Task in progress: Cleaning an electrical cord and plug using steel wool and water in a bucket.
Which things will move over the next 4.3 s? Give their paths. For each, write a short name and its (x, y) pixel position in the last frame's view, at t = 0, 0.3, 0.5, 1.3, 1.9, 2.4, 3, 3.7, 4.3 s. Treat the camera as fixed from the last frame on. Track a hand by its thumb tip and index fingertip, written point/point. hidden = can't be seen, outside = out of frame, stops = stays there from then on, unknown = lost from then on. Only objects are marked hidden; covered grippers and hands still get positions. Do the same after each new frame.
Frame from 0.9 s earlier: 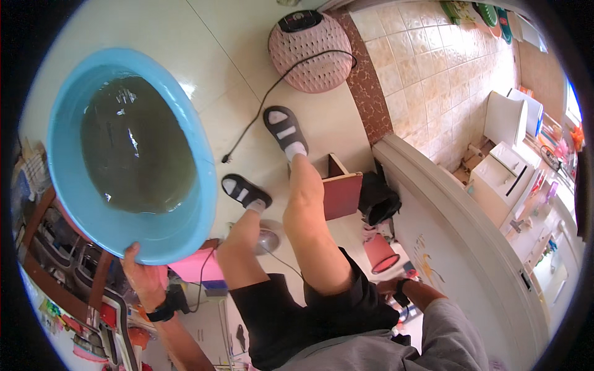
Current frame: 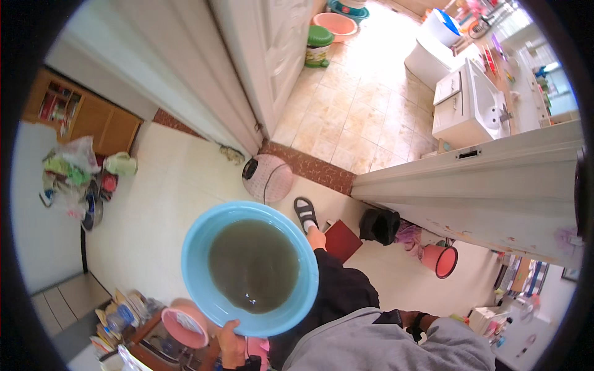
light blue plastic basin: (250, 268) (278, 222) (292, 191) (351, 108) (359, 77) (403, 47) (407, 24) (393, 8) (379, 3)
gray steel wool scrubber: hidden (384, 289) (390, 268) (404, 187) (416, 152) (441, 137) (459, 98) (435, 51) (429, 59)
left hand: (237, 322)/(226, 306) (254, 278)/(244, 259) (258, 244)/(251, 226) (312, 131)/(309, 126) (327, 76)/(324, 74) (378, 36)/(378, 38) (385, 12)/(384, 13) outside/(379, 1) outside
right hand: (343, 267)/(341, 271) (390, 294)/(389, 294) (393, 266)/(392, 270) (411, 190)/(411, 185) (420, 155)/(415, 147) (444, 141)/(445, 138) (462, 99)/(462, 99) (436, 49)/(435, 50) (431, 59)/(431, 59)

